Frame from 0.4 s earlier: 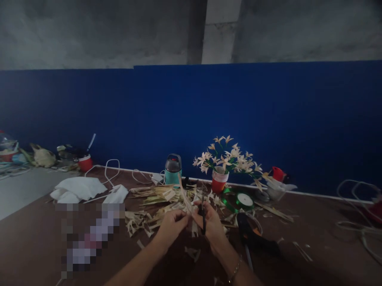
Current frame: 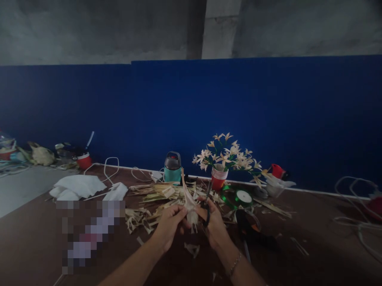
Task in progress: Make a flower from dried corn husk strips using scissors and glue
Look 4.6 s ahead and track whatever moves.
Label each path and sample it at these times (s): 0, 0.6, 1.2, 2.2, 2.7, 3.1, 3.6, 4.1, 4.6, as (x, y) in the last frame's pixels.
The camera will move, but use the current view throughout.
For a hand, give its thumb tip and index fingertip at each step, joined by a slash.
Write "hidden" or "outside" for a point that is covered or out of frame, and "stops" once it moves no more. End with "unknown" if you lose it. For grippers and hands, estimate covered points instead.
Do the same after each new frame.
black-handled scissors: (207, 203) (203, 208) (190, 218) (191, 216) (191, 216) (193, 219) stops
dried corn husk piece: (190, 205) (182, 199) (173, 194) stops
left hand: (189, 208)/(188, 215) (184, 205)/(181, 209) (178, 200)/(176, 206) (178, 200)/(176, 205) (178, 201)/(174, 206) (177, 202)/(173, 205) (176, 202)/(175, 205) (178, 202)/(173, 199) (178, 201)/(173, 199)
right hand: (195, 207)/(200, 200) (192, 206)/(195, 202) (179, 222)/(179, 222) (182, 224)/(185, 224) (185, 226)/(187, 228) (186, 230)/(188, 229) (185, 233)/(186, 229) (188, 232)/(187, 229) (188, 230)/(187, 229)

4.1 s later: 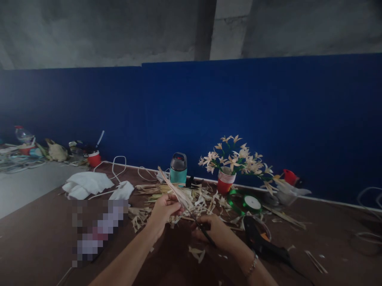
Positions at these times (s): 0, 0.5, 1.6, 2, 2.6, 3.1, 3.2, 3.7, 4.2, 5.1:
dried corn husk piece: (180, 195) (179, 195) (177, 196) (176, 196) (178, 199) (179, 200) (179, 200) (173, 196) (172, 194) (174, 196)
left hand: (183, 204)/(179, 201) (183, 203)/(178, 201) (184, 205)/(178, 205) (185, 206)/(179, 206) (179, 198)/(176, 200) (181, 200)/(178, 202) (181, 200)/(179, 202) (177, 197)/(174, 194) (176, 197)/(174, 194) (180, 201)/(177, 198)

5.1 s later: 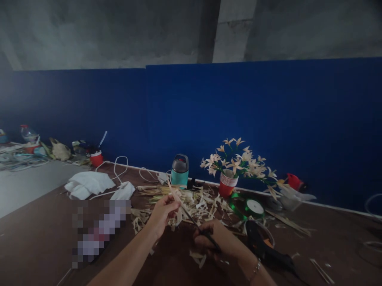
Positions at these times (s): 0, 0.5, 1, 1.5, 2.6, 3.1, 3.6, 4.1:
black-handled scissors: (197, 227) (198, 228) (205, 217) (210, 216) (212, 214) (222, 211) (215, 214) (226, 211)
dried corn husk piece: (175, 198) (177, 198) (179, 205) (186, 210) (191, 209) (169, 203) (194, 206) (173, 194)
left hand: (181, 204)/(179, 201) (181, 205)/(180, 202) (182, 203)/(179, 199) (191, 213)/(188, 208) (194, 214)/(194, 216) (171, 195)/(170, 198) (193, 210)/(194, 209) (166, 192)/(169, 188)
right hand: (195, 240)/(194, 241) (197, 242)/(196, 244) (197, 224)/(198, 221) (199, 219)/(202, 211) (201, 217)/(204, 208) (211, 208)/(215, 202) (204, 214)/(206, 206) (215, 209)/(218, 203)

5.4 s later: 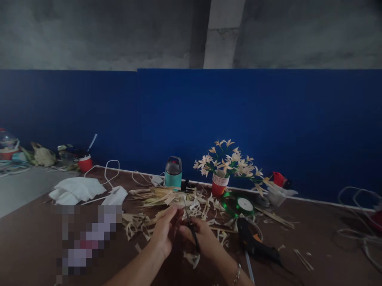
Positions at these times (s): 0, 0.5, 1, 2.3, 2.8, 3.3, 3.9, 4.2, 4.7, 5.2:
black-handled scissors: hidden (193, 221) (203, 217) (191, 225) stops
dried corn husk piece: (179, 207) (181, 208) (188, 216) (178, 203) (178, 204) (177, 202) stops
left hand: (177, 207)/(176, 206) (179, 208)/(178, 208) (191, 218)/(188, 220) (181, 208)/(180, 209) (182, 208)/(179, 211) (181, 208)/(179, 210) (180, 209)/(176, 211) (179, 210)/(174, 212) (178, 211)/(173, 213) (177, 208)/(173, 209)

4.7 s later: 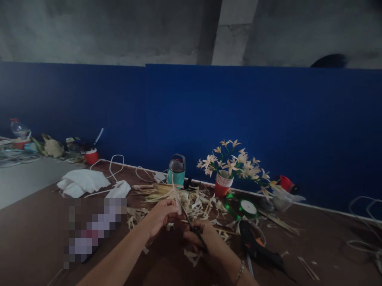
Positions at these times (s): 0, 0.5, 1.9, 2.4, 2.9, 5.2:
right hand: (182, 234)/(186, 237) (183, 231)/(187, 236) (183, 232)/(187, 235) (183, 233)/(187, 236) (183, 236)/(186, 237) (189, 239)/(190, 238)

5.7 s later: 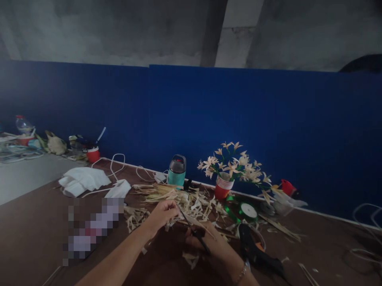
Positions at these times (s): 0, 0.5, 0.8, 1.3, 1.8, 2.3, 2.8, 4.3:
black-handled scissors: (191, 227) (191, 227) (191, 227) (192, 228) (214, 222) (232, 233) (246, 218) (214, 228)
dried corn husk piece: (177, 206) (179, 207) (178, 207) (178, 209) (184, 216) (193, 257) (196, 260) (195, 262)
left hand: (181, 210)/(176, 214) (182, 210)/(180, 214) (181, 210)/(178, 215) (180, 212)/(177, 217) (184, 214)/(183, 221) (191, 252)/(192, 256) (194, 253)/(191, 255) (176, 208)/(183, 207)
right hand: (187, 238)/(188, 242) (188, 238)/(189, 240) (188, 238)/(189, 241) (189, 241)/(189, 244) (213, 230)/(212, 225) (230, 238)/(229, 229) (234, 213)/(239, 216) (216, 235)/(218, 228)

